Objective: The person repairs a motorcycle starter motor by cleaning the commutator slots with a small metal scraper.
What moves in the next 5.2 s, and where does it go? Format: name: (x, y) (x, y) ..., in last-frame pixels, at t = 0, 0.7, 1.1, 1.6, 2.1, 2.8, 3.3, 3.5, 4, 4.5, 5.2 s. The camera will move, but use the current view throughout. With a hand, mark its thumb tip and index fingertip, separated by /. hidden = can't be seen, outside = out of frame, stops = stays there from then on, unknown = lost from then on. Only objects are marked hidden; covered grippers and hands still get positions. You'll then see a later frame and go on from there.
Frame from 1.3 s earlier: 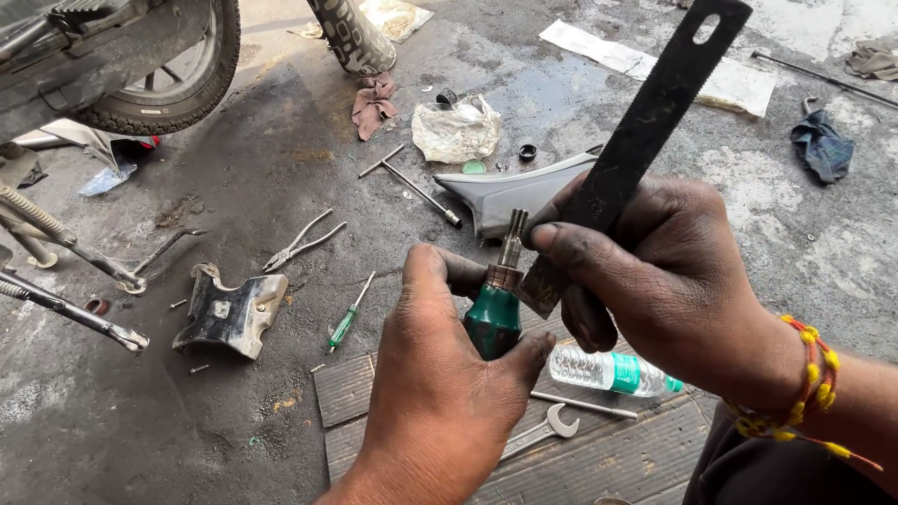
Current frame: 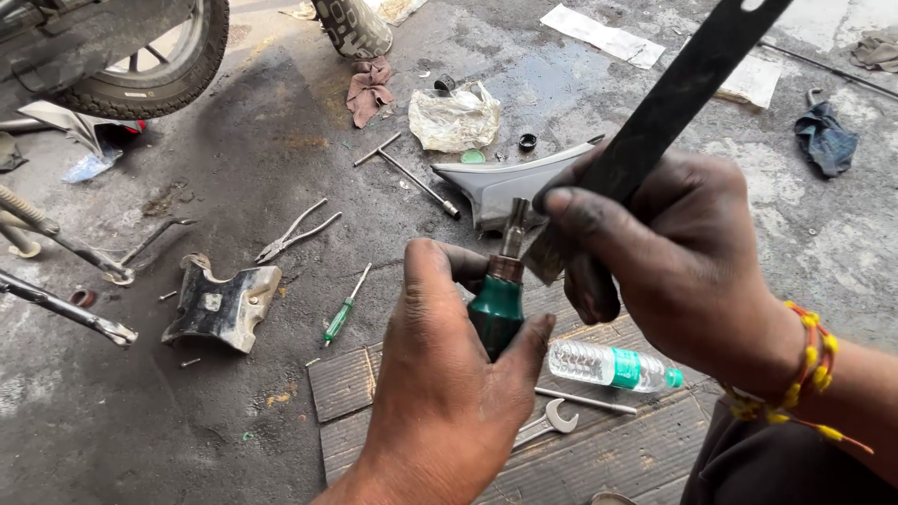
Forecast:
flat black metal scraper blade: (652, 126) (633, 142) (672, 109) (656, 124) (631, 143) (635, 138) (637, 138) (634, 138) (684, 87) (623, 136) (629, 131)
left hand: (548, 326)/(481, 277) (545, 330)/(477, 282) (536, 326)/(474, 271) (547, 334)/(498, 262) (544, 341)/(489, 291) (543, 328)/(490, 279) (542, 325)/(489, 274) (543, 325)/(488, 269) (541, 342)/(494, 300) (546, 330)/(478, 283) (552, 333)/(473, 285)
right hand: (566, 205)/(552, 226) (553, 219)/(545, 245) (576, 169)/(556, 193) (563, 205)/(553, 232) (547, 227)/(542, 260) (549, 224)/(536, 245) (551, 226)/(538, 246) (550, 224)/(540, 246) (597, 128)/(582, 164) (548, 215)/(535, 240) (546, 204)/(540, 242)

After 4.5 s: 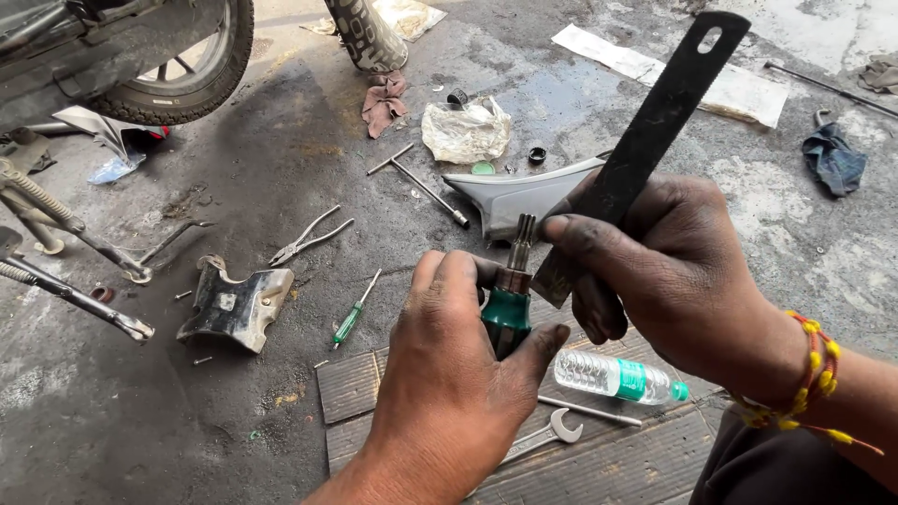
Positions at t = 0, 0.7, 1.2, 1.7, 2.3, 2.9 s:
green starter motor armature: (508, 304) (507, 303) (506, 303) (504, 300) (493, 295) (487, 303)
flat black metal scraper blade: (641, 151) (647, 146) (648, 158) (645, 161) (718, 124) (627, 162)
left hand: (561, 338)/(494, 290) (567, 341)/(489, 292) (555, 338)/(481, 274) (551, 342)/(476, 281) (551, 323)/(480, 278) (537, 317)/(490, 285)
right hand: (566, 226)/(552, 250) (564, 215)/(557, 252) (566, 237)/(555, 256) (562, 239)/(555, 264) (606, 181)/(586, 184) (539, 257)/(532, 257)

